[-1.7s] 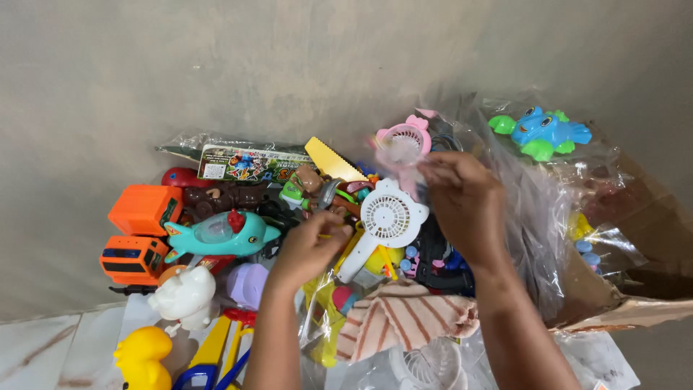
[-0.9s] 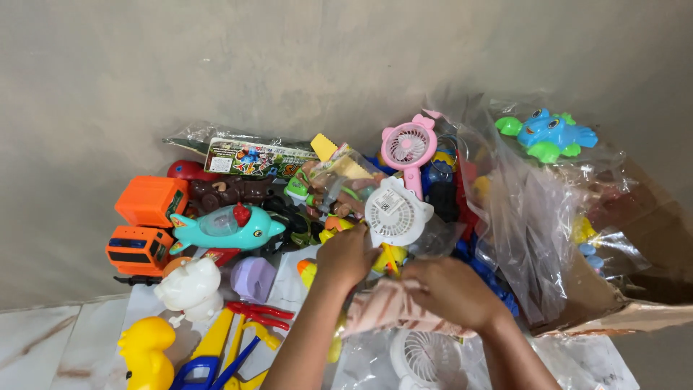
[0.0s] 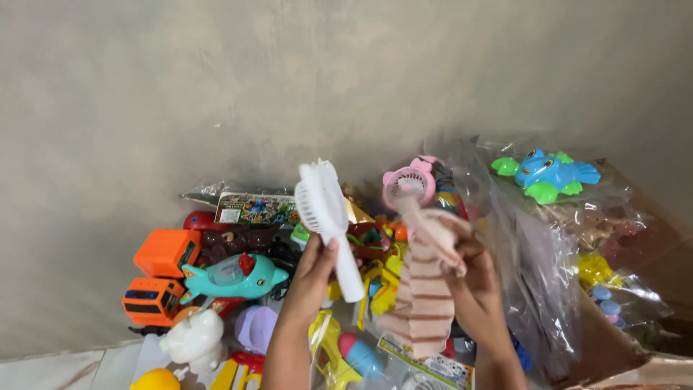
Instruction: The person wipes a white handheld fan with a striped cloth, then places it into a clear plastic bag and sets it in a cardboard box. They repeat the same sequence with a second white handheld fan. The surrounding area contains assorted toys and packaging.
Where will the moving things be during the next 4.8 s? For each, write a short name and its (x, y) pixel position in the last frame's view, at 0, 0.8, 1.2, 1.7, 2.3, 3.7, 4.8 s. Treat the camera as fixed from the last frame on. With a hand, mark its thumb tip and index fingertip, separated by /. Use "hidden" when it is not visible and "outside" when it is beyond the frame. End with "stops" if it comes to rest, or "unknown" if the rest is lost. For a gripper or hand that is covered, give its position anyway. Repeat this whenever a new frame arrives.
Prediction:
white handheld fan: (325, 211) (382, 231) (383, 261) (389, 228) (392, 253) (370, 241) (399, 252)
pink striped cloth: (424, 284) (406, 278) (416, 274) (398, 279) (424, 276) (417, 263) (413, 297)
left hand: (334, 246)/(341, 230) (362, 280)/(368, 261) (370, 291)/(379, 291) (372, 290)/(376, 304) (376, 280)/(385, 279) (376, 301)/(363, 250) (379, 291)/(379, 283)
right hand: (445, 271)/(453, 259) (412, 313)/(397, 257) (419, 297)/(417, 243) (387, 332)/(380, 279) (431, 278)/(437, 232) (397, 302)/(432, 236) (425, 279)/(418, 251)

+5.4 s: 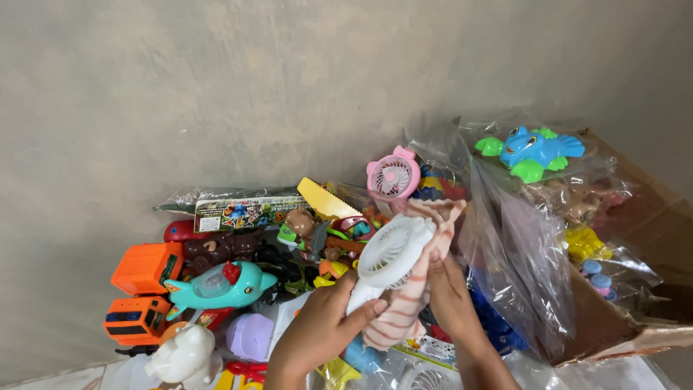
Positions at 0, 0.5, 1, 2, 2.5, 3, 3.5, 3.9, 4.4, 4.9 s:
white handheld fan: (388, 258) (385, 245) (381, 240) (363, 230) (363, 229) (349, 254) (366, 273) (364, 281) (343, 308) (336, 324)
pink striped cloth: (414, 284) (410, 276) (408, 271) (392, 285) (374, 284) (378, 289) (394, 289) (389, 301) (372, 302) (366, 306)
left hand: (377, 307)/(367, 288) (379, 295)/(362, 290) (377, 290)/(363, 284) (369, 299)/(356, 257) (360, 306)/(336, 264) (355, 315)/(337, 283) (353, 335)/(343, 292) (335, 340)/(335, 291) (340, 336)/(334, 295) (340, 340)/(332, 296)
right hand: (434, 256)/(414, 243) (408, 264)/(401, 244) (394, 272)/(398, 256) (399, 279)/(417, 225) (371, 298)/(380, 241) (378, 302)/(373, 252) (396, 279)/(393, 271) (401, 264)/(405, 224) (376, 290)/(367, 257) (374, 318)/(360, 292)

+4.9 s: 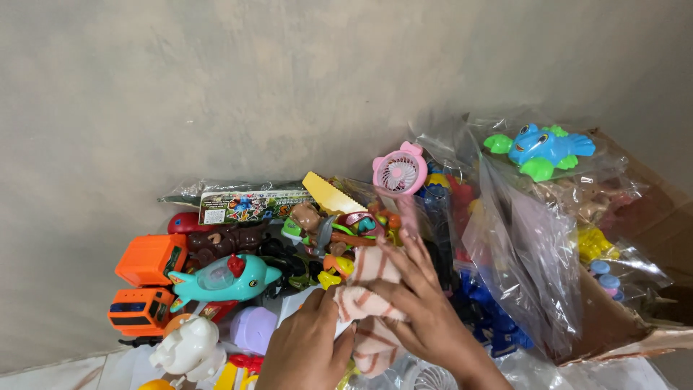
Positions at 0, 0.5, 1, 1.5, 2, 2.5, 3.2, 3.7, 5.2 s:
white handheld fan: (342, 320) (349, 303) (370, 277) (377, 269) (372, 259) (362, 245) (363, 237) (381, 242) (368, 215)
pink striped cloth: (374, 301) (382, 299) (401, 294) (405, 295) (412, 285) (417, 277) (380, 300) (390, 303) (390, 292)
left hand: (346, 336)/(338, 291) (347, 333)/(342, 288) (346, 336)/(342, 291) (345, 313)/(341, 278) (342, 312)/(328, 284) (334, 302)/(315, 273) (344, 296)/(335, 284) (346, 301)/(347, 281) (363, 292)/(396, 284)
right hand: (381, 314)/(367, 287) (389, 300)/(376, 273) (420, 251)/(415, 223) (417, 250)/(407, 227) (435, 244)/(421, 233) (459, 241)/(441, 230) (401, 302)/(375, 261) (401, 273)/(397, 239) (388, 302)/(396, 258)

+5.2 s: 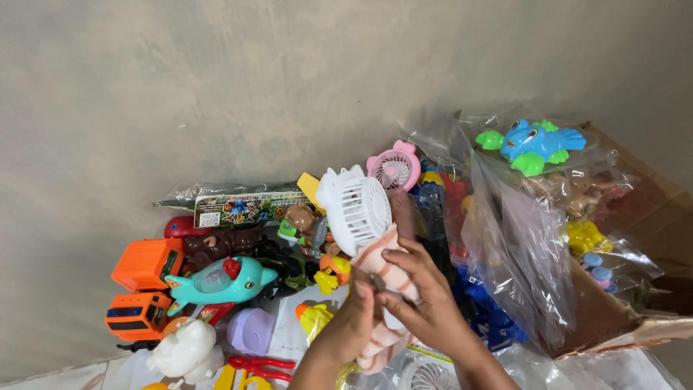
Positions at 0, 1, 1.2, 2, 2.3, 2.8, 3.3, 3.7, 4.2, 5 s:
white handheld fan: (357, 214) (318, 231) (318, 231) (310, 232) (310, 232) (314, 232) (314, 234) (314, 234) (326, 232) (331, 236)
pink striped cloth: (381, 290) (366, 299) (375, 304) (408, 287) (415, 279) (385, 310) (387, 309) (385, 315) (384, 300) (386, 312)
left hand: (353, 291)/(388, 282) (303, 257)/(311, 236) (298, 257)/(307, 233) (288, 257)/(297, 235) (289, 258)/(296, 232) (300, 260)/(308, 243) (299, 258)/(304, 236) (300, 257)/(304, 235) (312, 264)/(319, 241) (304, 263)/(315, 241)
right hand: (379, 300)/(386, 256) (371, 311)/(351, 272) (384, 285)/(383, 236) (472, 260)/(446, 240) (458, 288)/(453, 261) (377, 297)/(374, 257) (404, 276)/(393, 273) (392, 288)/(398, 292) (383, 297)/(377, 290) (367, 308)/(374, 271)

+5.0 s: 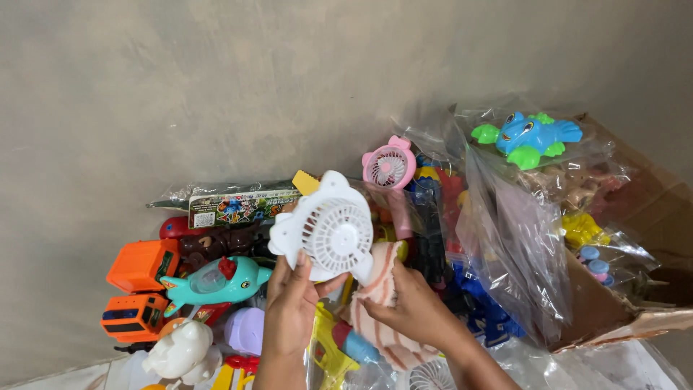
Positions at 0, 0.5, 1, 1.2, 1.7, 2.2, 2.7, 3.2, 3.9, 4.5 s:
white handheld fan: (329, 233) (313, 230) (347, 243) (337, 240) (328, 236) (329, 238) (342, 240) (347, 240) (346, 242) (329, 237)
left hand: (302, 260)/(313, 238) (284, 259)/(291, 226) (343, 285)/(330, 234) (341, 273)/(317, 231) (326, 273)/(305, 233) (324, 270)/(307, 232) (342, 274)/(320, 235) (348, 275)/(324, 230) (348, 276)/(324, 232) (324, 270)/(303, 232)
right hand: (365, 304)/(372, 267) (372, 305)/(377, 267) (372, 297)/(376, 252) (370, 299)/(376, 254) (373, 298)/(377, 253) (366, 298)/(373, 263) (376, 299)/(377, 261) (377, 295)/(381, 258) (371, 293)/(378, 257) (377, 306)/(374, 269)

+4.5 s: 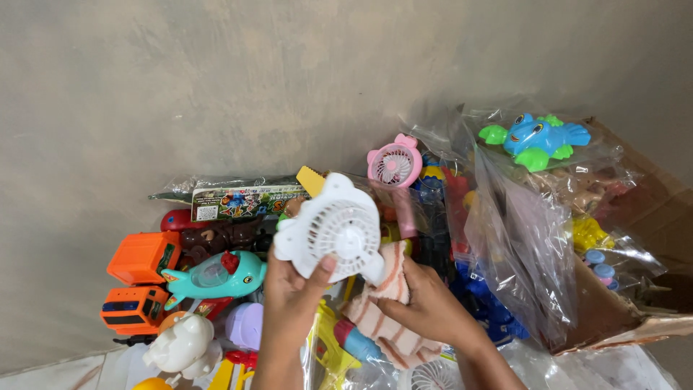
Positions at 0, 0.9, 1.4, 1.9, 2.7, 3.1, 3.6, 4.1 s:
white handheld fan: (336, 233) (300, 228) (309, 228) (307, 226) (352, 242) (361, 217) (318, 216) (381, 224)
pink striped cloth: (390, 309) (397, 290) (398, 286) (401, 285) (393, 315) (393, 308) (392, 294) (403, 290)
left hand: (330, 266)/(310, 227) (288, 262)/(263, 233) (304, 265)/(271, 235) (297, 268)/(264, 233) (344, 290)/(322, 237) (374, 275)/(382, 260) (333, 259)/(328, 239) (373, 271)/(364, 266)
right hand: (382, 304)/(379, 266) (420, 259)/(395, 253) (435, 253)/(416, 242) (438, 254)/(414, 245) (382, 293)/(378, 249) (385, 284)/(393, 239) (394, 273)/(385, 257) (404, 282)/(384, 284)

